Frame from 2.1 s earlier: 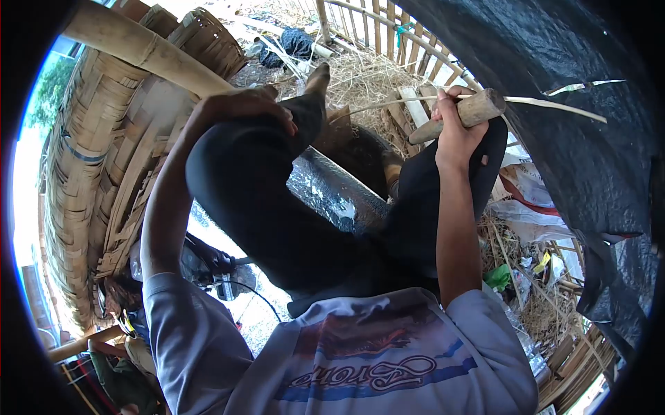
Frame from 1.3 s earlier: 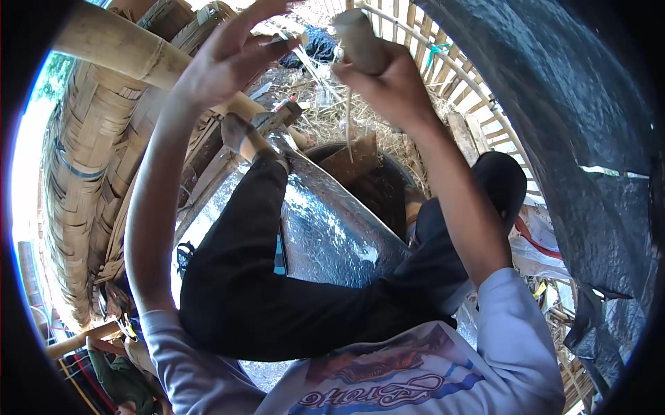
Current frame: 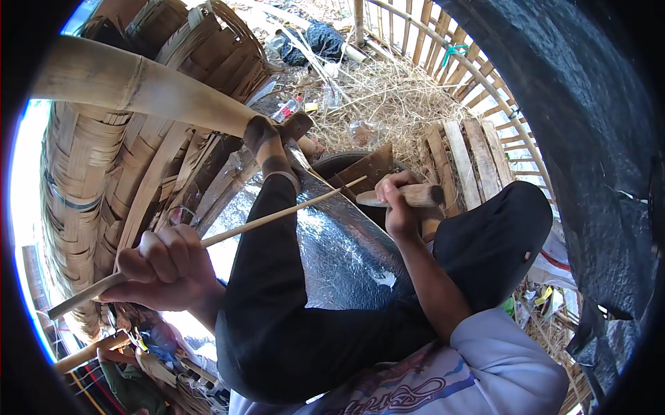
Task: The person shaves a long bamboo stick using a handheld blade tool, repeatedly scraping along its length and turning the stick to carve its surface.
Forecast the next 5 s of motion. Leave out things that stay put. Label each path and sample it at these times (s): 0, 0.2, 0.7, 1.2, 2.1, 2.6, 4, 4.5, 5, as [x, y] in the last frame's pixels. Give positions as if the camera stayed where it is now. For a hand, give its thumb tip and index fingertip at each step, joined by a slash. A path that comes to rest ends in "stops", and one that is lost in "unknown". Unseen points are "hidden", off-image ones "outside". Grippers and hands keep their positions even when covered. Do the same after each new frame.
long thin bamboo stick: [216, 239] [221, 257] [219, 267] stops
left hand: [97, 294]/[150, 280] [115, 324]/[162, 305] [126, 333]/[165, 314] [126, 332]/[164, 313] [128, 332]/[164, 313] [130, 332]/[164, 315] [129, 327]/[163, 311] [128, 324]/[162, 309] unknown
right hand: [384, 183]/[386, 189] [384, 185]/[385, 188] [381, 180]/[383, 185] [381, 177]/[385, 184] [379, 179]/[381, 184] [365, 189]/[369, 193] [380, 184]/[382, 189] stops

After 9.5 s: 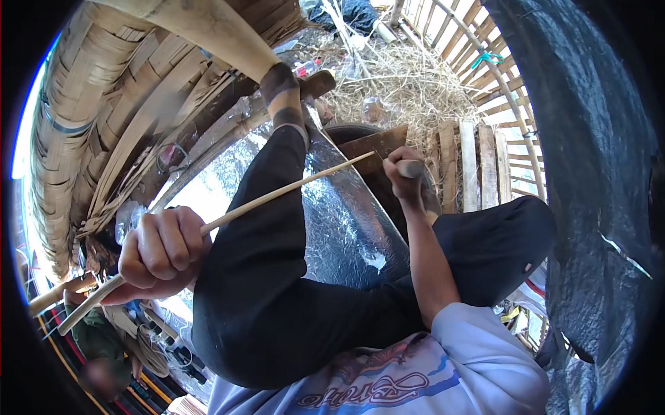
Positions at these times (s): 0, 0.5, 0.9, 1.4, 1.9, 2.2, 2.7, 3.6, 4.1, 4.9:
wooden-handled knife: [397, 167] [387, 167] [382, 169] [383, 176] [377, 191] [382, 192] [380, 204] [376, 196] [381, 185] [384, 174]
right hand: [389, 159]/[392, 165] [401, 161]/[402, 168] [404, 173]/[406, 177] [397, 183]/[401, 185] [416, 220]/[417, 219] [414, 207]/[414, 206] [413, 239]/[414, 238] [396, 230]/[402, 228] [385, 191]/[389, 195] [400, 171]/[401, 176]

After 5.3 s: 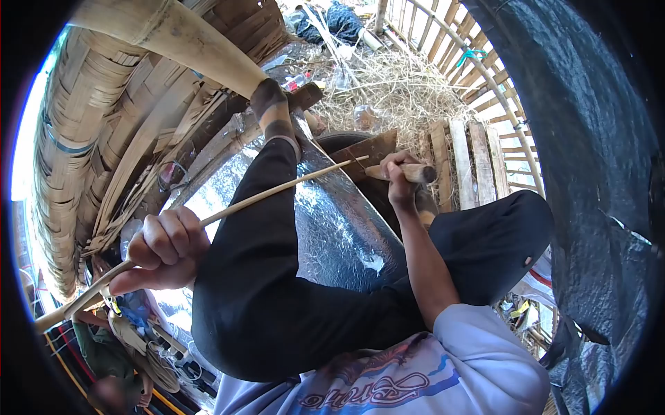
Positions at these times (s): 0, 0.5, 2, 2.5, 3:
long thin bamboo stick: [217, 218] [216, 218] [215, 217] [212, 209] [204, 183]
wooden-handled knife: [374, 171] [380, 171] [383, 170] [389, 167] [393, 175]
right hand: [391, 164]/[391, 169] [388, 160]/[389, 164] [383, 157]/[385, 163] [380, 160]/[384, 167] [406, 152]/[406, 157]

